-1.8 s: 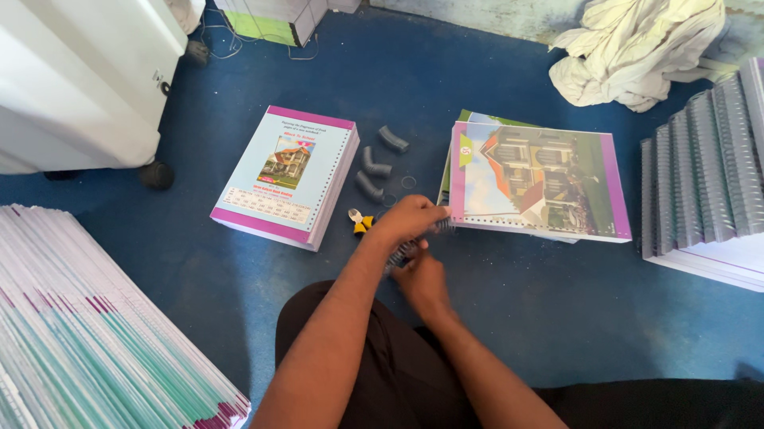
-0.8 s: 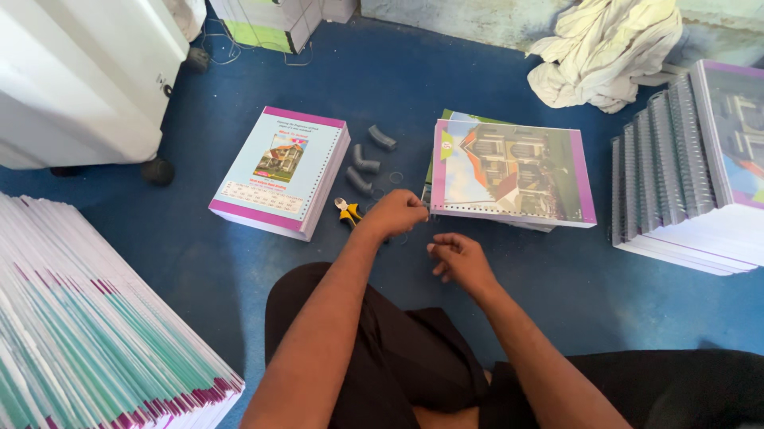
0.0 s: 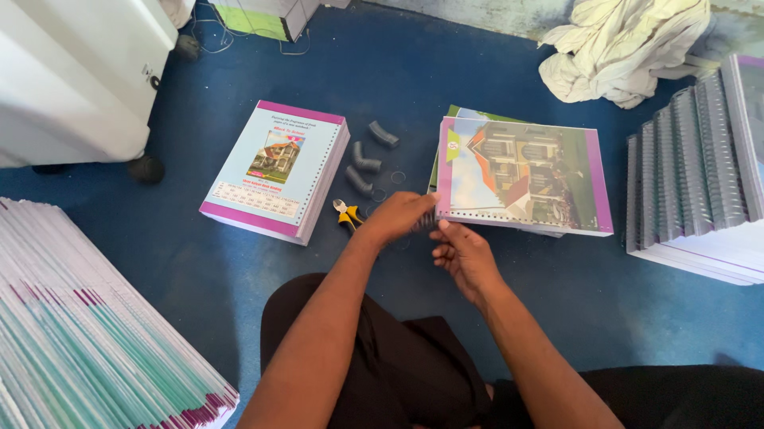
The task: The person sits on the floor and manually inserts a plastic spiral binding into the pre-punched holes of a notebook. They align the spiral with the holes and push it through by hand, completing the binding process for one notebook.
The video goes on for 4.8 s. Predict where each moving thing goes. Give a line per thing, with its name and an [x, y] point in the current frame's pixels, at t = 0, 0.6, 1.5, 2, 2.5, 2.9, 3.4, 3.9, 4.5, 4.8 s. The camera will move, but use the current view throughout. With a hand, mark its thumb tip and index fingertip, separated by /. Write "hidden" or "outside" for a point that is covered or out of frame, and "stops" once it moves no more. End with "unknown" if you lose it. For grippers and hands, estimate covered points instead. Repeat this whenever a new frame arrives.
long gray plastic spiral coil: [421, 223] [425, 224] [392, 242] [396, 243] [400, 242] [398, 240] [400, 238] [399, 240] [396, 243] [395, 245]
left hand: [433, 197]/[428, 216] [438, 199]/[431, 216] [432, 203]/[426, 216] [445, 204]/[435, 222] [441, 209]/[438, 216] [438, 209]/[433, 214] [437, 213]/[433, 209] [438, 212]/[434, 208] [435, 220]/[431, 208] [434, 227]/[432, 199]

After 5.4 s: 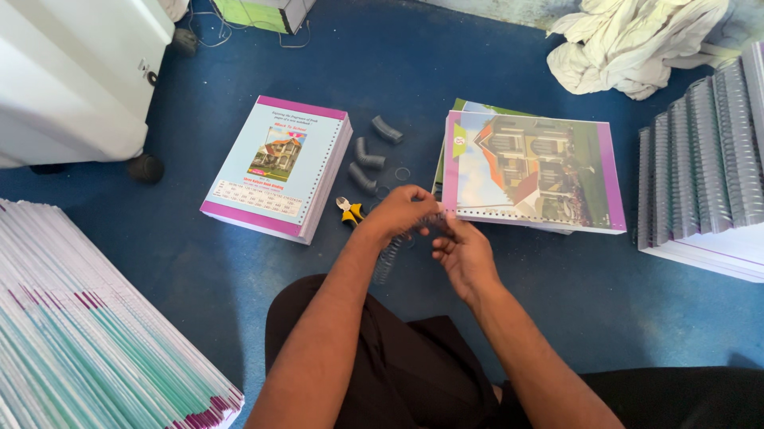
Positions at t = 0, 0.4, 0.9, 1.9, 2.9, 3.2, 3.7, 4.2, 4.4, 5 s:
right hand: [451, 213]/[440, 216] [454, 211]/[441, 221] [453, 206]/[438, 225] [457, 211]/[449, 218] [451, 219]/[452, 228] [456, 221]/[456, 226] [456, 213]/[454, 222] [458, 213]/[449, 222] [455, 207]/[445, 222] [458, 210]/[444, 217]

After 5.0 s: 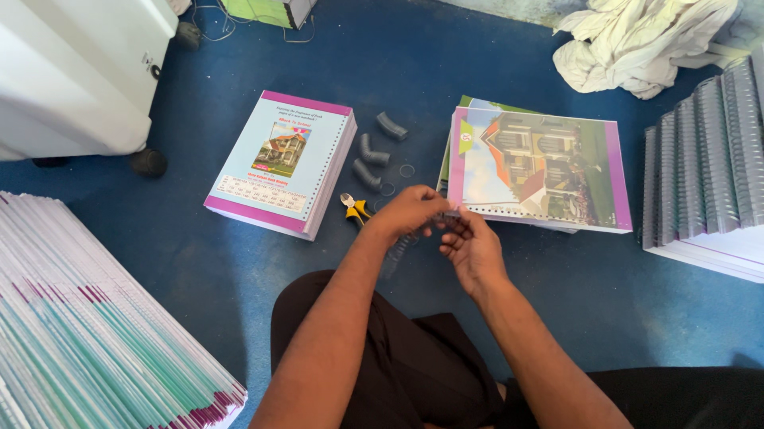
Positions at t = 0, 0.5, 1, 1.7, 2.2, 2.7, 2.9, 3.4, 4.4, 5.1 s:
left hand: [452, 204]/[444, 207] [449, 220]/[442, 190] [449, 198]/[443, 206] [447, 210]/[436, 195] [449, 207]/[444, 207] [447, 204]/[442, 203] [444, 205]/[441, 202] [452, 221]/[443, 189] [452, 205]/[445, 202] [455, 202]/[450, 207]
right hand: [464, 207]/[451, 214] [467, 204]/[448, 217] [455, 215]/[457, 205] [462, 206]/[454, 212] [462, 212]/[461, 216] [466, 208]/[461, 224] [466, 216]/[466, 225] [470, 211]/[468, 222] [469, 215]/[459, 221] [469, 215]/[458, 222]

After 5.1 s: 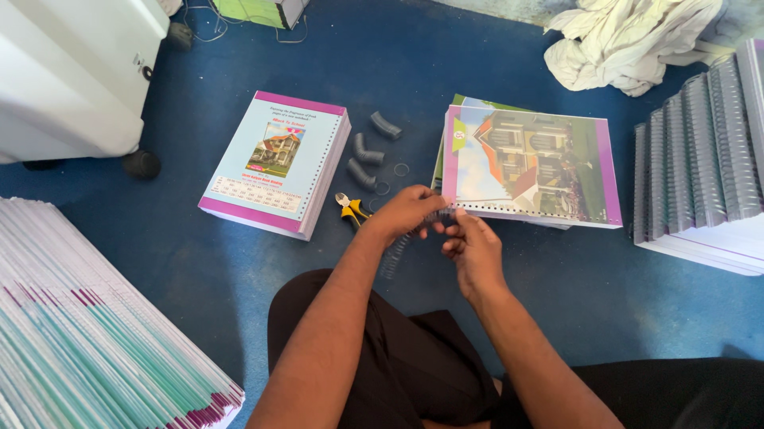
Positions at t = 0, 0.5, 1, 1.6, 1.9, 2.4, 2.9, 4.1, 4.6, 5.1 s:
left hand: [449, 199]/[444, 205] [451, 210]/[441, 195] [451, 215]/[447, 202] [451, 193]/[445, 204] [453, 194]/[451, 211] [442, 191]/[434, 191] [445, 195]/[439, 202] [445, 215]/[428, 182] [439, 196]/[433, 198] [446, 198]/[436, 198]
right hand: [462, 212]/[452, 220] [462, 210]/[456, 222] [465, 205]/[455, 211] [463, 207]/[455, 206] [464, 202]/[457, 212] [453, 199]/[447, 208] [461, 200]/[450, 217] [456, 203]/[449, 222] [465, 206]/[452, 217] [464, 204]/[450, 214]

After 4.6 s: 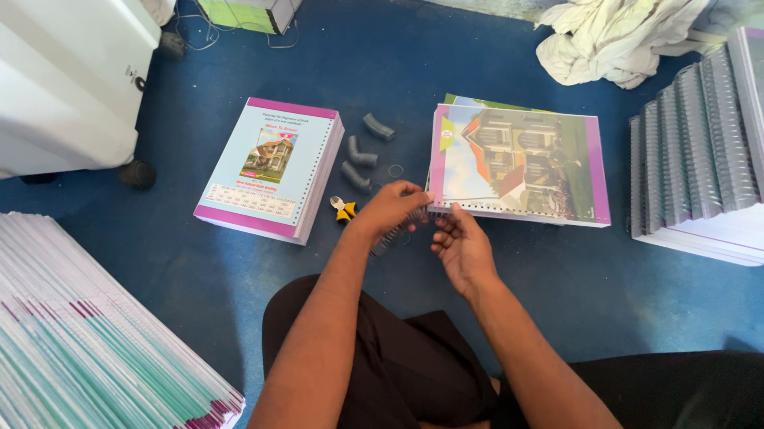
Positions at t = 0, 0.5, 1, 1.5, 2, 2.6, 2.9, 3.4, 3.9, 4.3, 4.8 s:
punched notebook with house cover and clear sheet: [518, 163] [520, 163] [521, 164] [520, 164] [522, 163] [519, 165] [516, 163] [508, 159] [482, 161] [478, 160] [510, 162]
left hand: [431, 195]/[426, 197] [438, 197]/[430, 197] [440, 217]/[430, 187] [439, 197]/[432, 198] [442, 209]/[427, 190] [444, 203]/[436, 199] [440, 195]/[434, 197] [429, 200]/[414, 184] [409, 215]/[393, 192] [405, 188]/[401, 161] [439, 190]/[414, 183]
right hand: [457, 205]/[446, 216] [456, 203]/[443, 213] [460, 198]/[441, 221] [459, 203]/[443, 211] [461, 198]/[443, 217] [453, 206]/[445, 208] [453, 201]/[441, 208] [450, 195]/[439, 206] [442, 201]/[436, 206] [454, 212]/[449, 217] [521, 206]/[505, 210]

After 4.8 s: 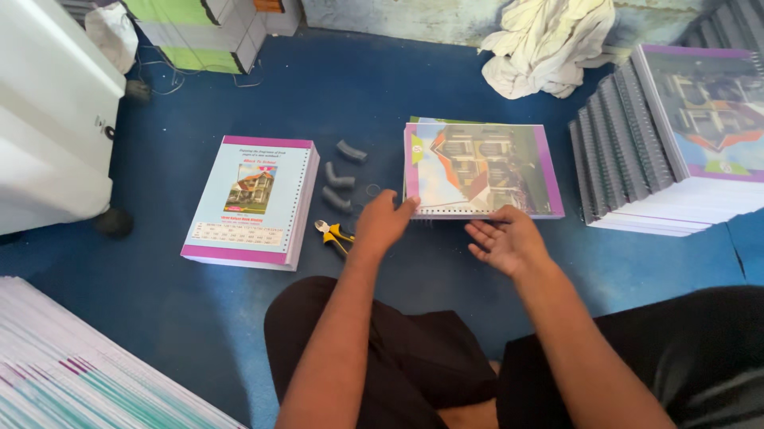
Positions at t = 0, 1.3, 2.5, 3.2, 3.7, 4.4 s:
long gray plastic spiral coil: hidden [371, 225] [383, 215] [381, 217] [385, 216] [389, 215]
left hand: [415, 198]/[391, 193] [401, 209]/[410, 219] [415, 208]/[414, 217] [405, 219]/[397, 217] [406, 207]/[408, 214] [421, 206]/[419, 216]
right hand: [492, 210]/[478, 214] [520, 214]/[504, 215] [449, 225]/[441, 233] [429, 237]/[429, 229] [432, 232]/[431, 225] [432, 228]/[427, 224]

